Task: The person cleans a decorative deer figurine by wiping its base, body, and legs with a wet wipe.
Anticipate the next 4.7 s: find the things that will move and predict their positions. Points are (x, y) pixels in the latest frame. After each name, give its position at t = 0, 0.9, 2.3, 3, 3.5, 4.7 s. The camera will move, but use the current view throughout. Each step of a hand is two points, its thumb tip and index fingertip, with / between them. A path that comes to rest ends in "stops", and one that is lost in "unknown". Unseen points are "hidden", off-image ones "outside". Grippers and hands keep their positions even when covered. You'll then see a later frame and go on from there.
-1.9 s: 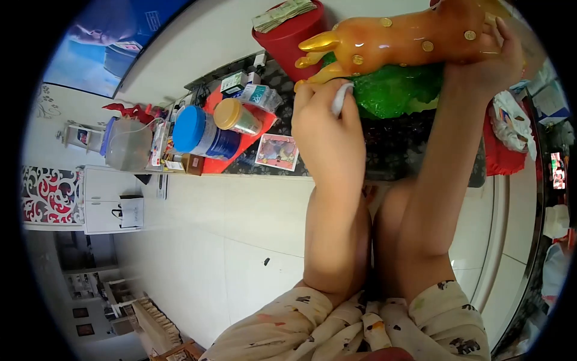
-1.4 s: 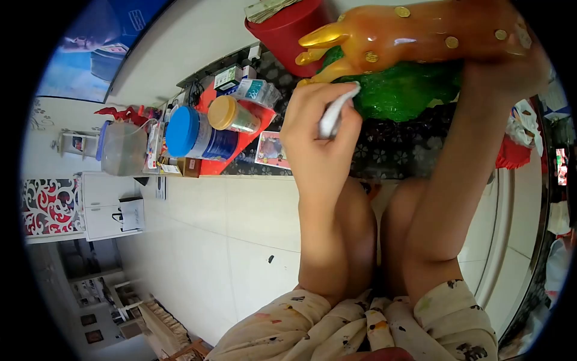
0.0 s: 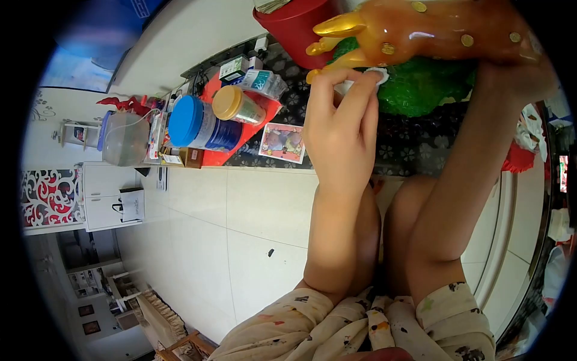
orange deer figurine on green base: (431, 54) (431, 55) (420, 57) (410, 55) stops
white wet wipe: (362, 81) (371, 83) (370, 90) (379, 87) (369, 89) (342, 110)
left hand: (367, 92)/(374, 76) (370, 91)/(388, 72) (357, 103)/(367, 89) (372, 97)/(375, 85) (363, 93)/(359, 84) (357, 89)/(354, 79)

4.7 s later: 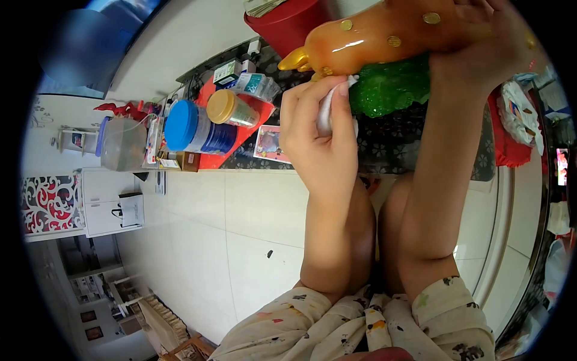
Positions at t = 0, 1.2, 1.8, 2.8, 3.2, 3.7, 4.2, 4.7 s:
orange deer figurine on green base: (392, 54) (421, 50) (430, 47) (432, 52) (436, 53) (421, 50) (423, 52) (426, 55)
white wet wipe: (328, 110) (347, 104) (381, 93) (373, 95) (370, 95) (362, 96) (347, 104) (397, 96)
left hand: (342, 88)/(339, 79) (357, 85)/(357, 75) (394, 76)/(393, 67) (388, 79)/(386, 69) (386, 79)/(384, 68) (379, 83)/(377, 72) (362, 83)/(353, 79) (396, 88)/(397, 77)

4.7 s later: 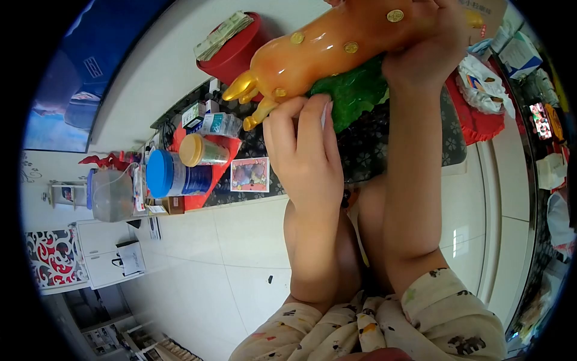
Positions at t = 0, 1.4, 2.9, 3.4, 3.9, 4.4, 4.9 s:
orange deer figurine on green base: (343, 67) (334, 75) (350, 78) (349, 77) (352, 76) (350, 76) (363, 71)
white wet wipe: (325, 115) (305, 118) (271, 161) (275, 160) (318, 125) (306, 144) (299, 143)
left hand: (323, 107)/(320, 97) (328, 121)/(320, 102) (262, 143)/(256, 131) (284, 139)/(274, 127) (316, 129)/(311, 115) (313, 126)/(308, 117) (307, 123)/(301, 111)
right hand: outside outside (496, 34)/outside (480, 11)/outside (480, 12)/outside outside (491, 24)/outside

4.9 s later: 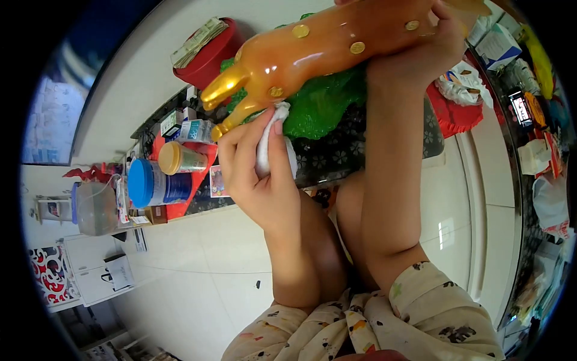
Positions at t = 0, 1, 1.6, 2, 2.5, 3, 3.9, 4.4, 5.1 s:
orange deer figurine on green base: (329, 69) (336, 55) (318, 49) (304, 54) (304, 53) (304, 56) (305, 54) (303, 55) (303, 63)
white wet wipe: (270, 143) (273, 126) (265, 123) (259, 131) (262, 132) (265, 133) (254, 118) (271, 98) (245, 131)
left hand: (277, 123)/(270, 111) (276, 106)/(272, 91) (269, 102)/(264, 87) (255, 115)/(248, 104) (257, 115)/(249, 104) (256, 115)/(252, 103) (256, 107)/(250, 99) (254, 113)/(265, 91) (240, 134)/(240, 120)
right hand: (458, 12)/outside outside outside outside outside outside outside outside outside

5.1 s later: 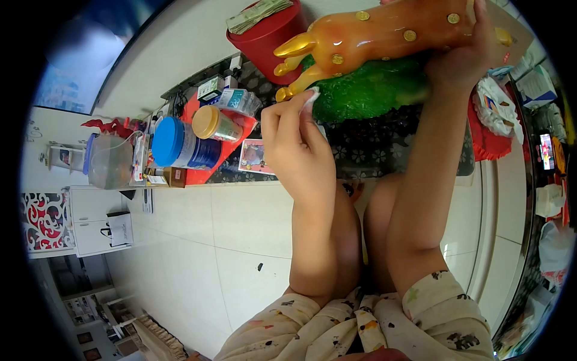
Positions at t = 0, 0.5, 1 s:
white wet wipe: (310, 106) (329, 87) (329, 96)
left hand: (304, 108)/(308, 94) (328, 99)/(336, 82) (320, 103)/(321, 90)
right hand: (487, 7)/outside (499, 14)/outside (496, 14)/outside

